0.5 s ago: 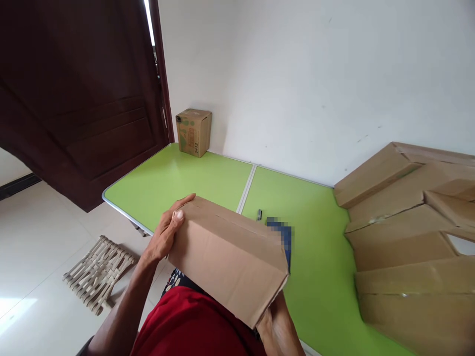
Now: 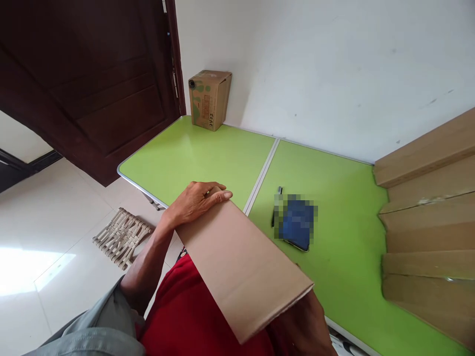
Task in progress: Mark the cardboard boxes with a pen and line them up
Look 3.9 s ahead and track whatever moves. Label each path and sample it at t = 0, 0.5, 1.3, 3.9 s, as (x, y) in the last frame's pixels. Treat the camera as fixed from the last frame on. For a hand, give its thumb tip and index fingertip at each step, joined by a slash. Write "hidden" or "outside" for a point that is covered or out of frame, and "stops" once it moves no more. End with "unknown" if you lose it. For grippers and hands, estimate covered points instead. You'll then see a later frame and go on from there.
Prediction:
plain cardboard box with corner hole: (241, 269) (258, 284) (240, 286) (326, 286)
left hand: (232, 190)/(229, 198) (239, 204)/(238, 208) (224, 203)/(229, 210) (273, 285)/(300, 274)
right hand: (296, 269)/(269, 262) (310, 269)/(281, 251) (283, 263)/(289, 240) (302, 241)/(303, 265)

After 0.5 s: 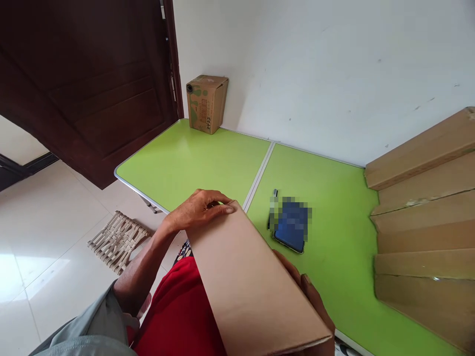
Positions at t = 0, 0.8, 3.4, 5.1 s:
plain cardboard box with corner hole: (252, 287) (229, 284) (297, 306) (268, 308)
left hand: (235, 207)/(234, 211) (220, 206)/(225, 213) (267, 287)/(293, 276) outside/(275, 259)
right hand: (304, 271)/(277, 253) (277, 266)/(284, 243) (295, 243)/(297, 267) unknown

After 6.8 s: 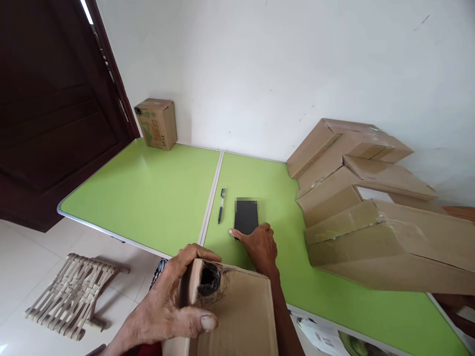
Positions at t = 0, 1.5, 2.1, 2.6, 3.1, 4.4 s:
plain cardboard box with corner hole: (234, 314) (182, 351) (217, 334) (215, 311) (209, 312) (460, 352)
smartphone: (246, 217) hidden (323, 262) (257, 207) (251, 205) (251, 201)
left hand: (213, 327)/(214, 259) outside/(208, 267) (189, 334)/(212, 265) (180, 313)/(207, 256) (169, 313)/(201, 254) (352, 355)/(337, 292)

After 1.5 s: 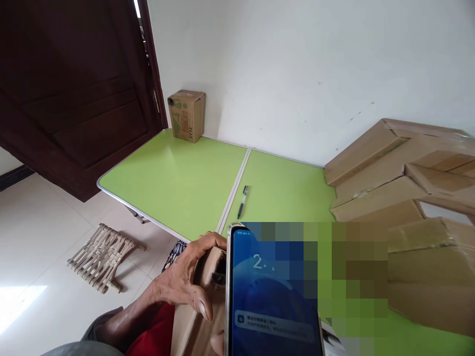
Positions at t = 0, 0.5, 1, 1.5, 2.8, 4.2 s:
plain cardboard box with corner hole: (202, 311) (236, 306) (235, 289) (229, 287) outside hidden
smartphone: hidden (367, 263) (284, 208) (277, 205) stops
left hand: (211, 326)/(229, 251) (214, 296)/(233, 251) (206, 279)/(228, 242) (196, 277)/(223, 239) outside/(371, 310) (188, 135)/(183, 134)

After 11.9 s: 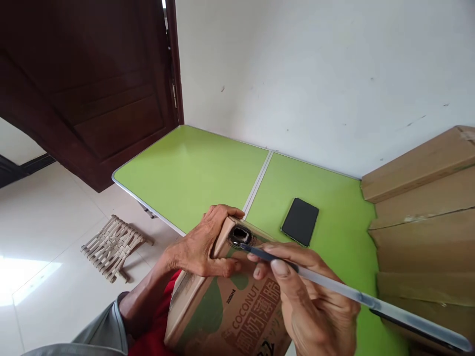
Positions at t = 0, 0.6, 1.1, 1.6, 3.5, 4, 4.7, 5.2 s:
green printed coconut cardboard box: (226, 297) (227, 294) (234, 280) (232, 280) (284, 299) (236, 300) (242, 299) (235, 292)
black and clear pen: (341, 290) (347, 284) (267, 182) (263, 194) (280, 207) stops
smartphone: (300, 221) (300, 221) (300, 221) (300, 221) hidden (363, 313) (328, 251) (327, 258)
left hand: (240, 269)/(245, 220) (239, 266)/(245, 220) (225, 253)/(232, 217) (226, 250)/(230, 217) (240, 291)/(245, 227) (230, 259)/(233, 221) (230, 247)/(233, 219) (215, 236)/(220, 210)
right hand: (279, 262)/(273, 252) (270, 258)/(263, 255) (257, 185)/(260, 190) (256, 202)/(263, 206) unknown

